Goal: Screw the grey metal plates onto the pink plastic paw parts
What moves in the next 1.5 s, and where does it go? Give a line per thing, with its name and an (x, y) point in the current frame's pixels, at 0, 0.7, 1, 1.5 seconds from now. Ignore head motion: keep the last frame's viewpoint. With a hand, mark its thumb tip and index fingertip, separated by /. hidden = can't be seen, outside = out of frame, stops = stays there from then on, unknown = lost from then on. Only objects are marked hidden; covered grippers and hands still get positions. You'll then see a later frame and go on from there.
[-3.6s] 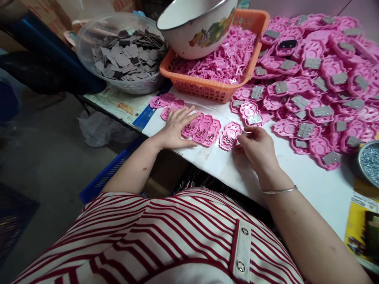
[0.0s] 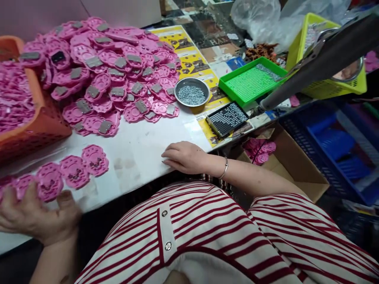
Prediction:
left hand: (113, 176)/(86, 141) (76, 177)/(50, 176) (65, 183)/(33, 178) (84, 178)/(50, 166)
right hand: (163, 162)/(162, 157) (189, 146)/(185, 147) (191, 142)/(190, 138) (193, 137)/(195, 135)

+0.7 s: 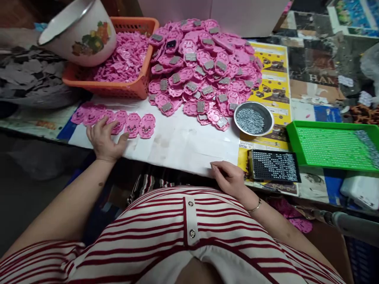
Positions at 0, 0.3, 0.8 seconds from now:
left hand: (129, 132)/(118, 122) (123, 133)/(111, 118) (132, 137)/(122, 117)
right hand: (215, 167)/(210, 164) (219, 163)/(219, 159) (224, 160)/(226, 159)

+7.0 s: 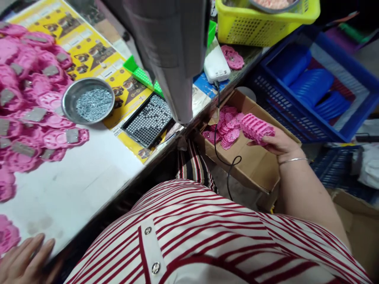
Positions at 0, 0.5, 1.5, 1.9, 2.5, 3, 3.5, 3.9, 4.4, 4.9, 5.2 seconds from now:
pink plastic paw part: (257, 128) (164, 173) hidden hidden hidden (14, 195) (58, 179) (67, 178) (51, 181) (36, 186) (17, 188)
pink plastic paw part: hidden hidden hidden hidden hidden (12, 195) (50, 177) (73, 166) (67, 170) (63, 167) (63, 167)
pink plastic paw part: hidden hidden (9, 196) (1, 195) (37, 173) (72, 153) (94, 145) (105, 140) (102, 143) stops
right hand: (257, 138)/(250, 123) (169, 189)/(157, 161) (36, 193)/(17, 178) outside/(27, 163) (33, 171)/(68, 155) (74, 151)/(95, 141) (92, 143)/(107, 128) (106, 137)/(117, 122) (104, 135)/(114, 125) stops

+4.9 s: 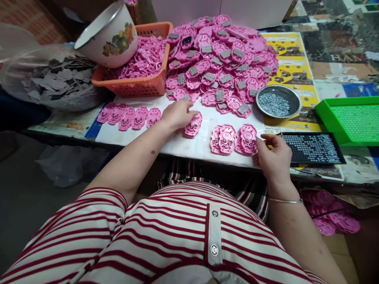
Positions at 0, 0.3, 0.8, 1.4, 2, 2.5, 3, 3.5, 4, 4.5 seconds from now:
pink plastic paw part: (192, 124) (192, 119) (183, 110) (180, 115) (177, 121) stops
pink plastic paw part: (217, 139) (217, 139) (217, 139) (217, 139) hidden hidden hidden hidden hidden (196, 128)
pink plastic paw part: (222, 140) (222, 140) (222, 140) (222, 140) hidden hidden hidden (217, 137) (216, 131) (192, 118)
pink plastic paw part: (227, 140) (227, 140) (227, 140) (227, 140) (227, 138) (219, 135) (223, 135) (229, 135) (233, 134) (208, 121)
pink plastic paw part: (248, 140) (248, 140) (248, 140) (246, 139) (250, 139) (264, 144) (264, 144) (264, 144) (264, 144) (264, 140)
left hand: (198, 114)/(194, 105) (198, 127)/(199, 103) (189, 118)/(187, 96) (210, 134)/(209, 120) (223, 153)/(227, 120) (218, 151)/(218, 125) (222, 150)/(225, 115) (220, 151)/(224, 113) (216, 146)/(218, 110) (196, 145)/(197, 108)
right hand: (255, 138)/(259, 135) (255, 138)/(258, 136) (254, 139)/(257, 136) (245, 142)/(256, 134) (243, 146)/(258, 133) (254, 152)/(268, 143) (227, 150)/(225, 140) (231, 152)/(227, 149) (233, 151)/(229, 148) (229, 155)/(251, 131)

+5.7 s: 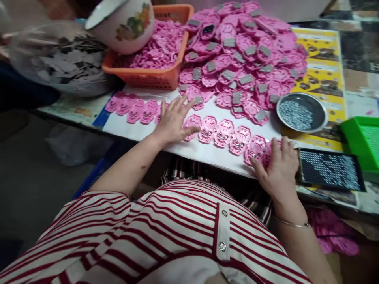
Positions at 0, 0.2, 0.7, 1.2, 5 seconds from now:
pink plastic paw part: (185, 116) (185, 116) (184, 118) (206, 128) (189, 117)
pink plastic paw part: (192, 126) (191, 126) (201, 123) (213, 120) (208, 122)
pink plastic paw part: (256, 150) (257, 139) stops
left hand: (199, 129)/(192, 100) (150, 105)/(146, 91) (174, 122)/(174, 104) (131, 92)/(129, 87) (85, 56)/(87, 56)
right hand: (248, 157)/(272, 138) (243, 154)/(265, 127) (168, 124)/(178, 105) (187, 138)/(191, 117) (195, 82)/(190, 87)

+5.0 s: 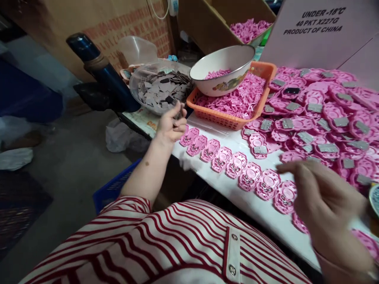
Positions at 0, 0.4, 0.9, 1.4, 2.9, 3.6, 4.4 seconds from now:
handful of grey metal plates: (179, 111) (178, 119) (164, 142) (187, 168) (190, 164) (178, 154) (169, 151)
dark metal plate: hidden hidden hidden hidden (202, 171) (194, 156) (177, 132)
left hand: (178, 99)/(182, 102) (179, 111)/(183, 113) (166, 135)/(170, 135) (195, 164)/(195, 165) (203, 167)/(201, 165) (189, 152)/(188, 152) (178, 149)/(179, 150)
right hand: (288, 168)/(279, 167) (228, 143)/(229, 143) (230, 156)/(231, 153) (213, 168)/(213, 166) (207, 167)/(206, 160) (194, 153)/(199, 153) (179, 128)/(181, 130)

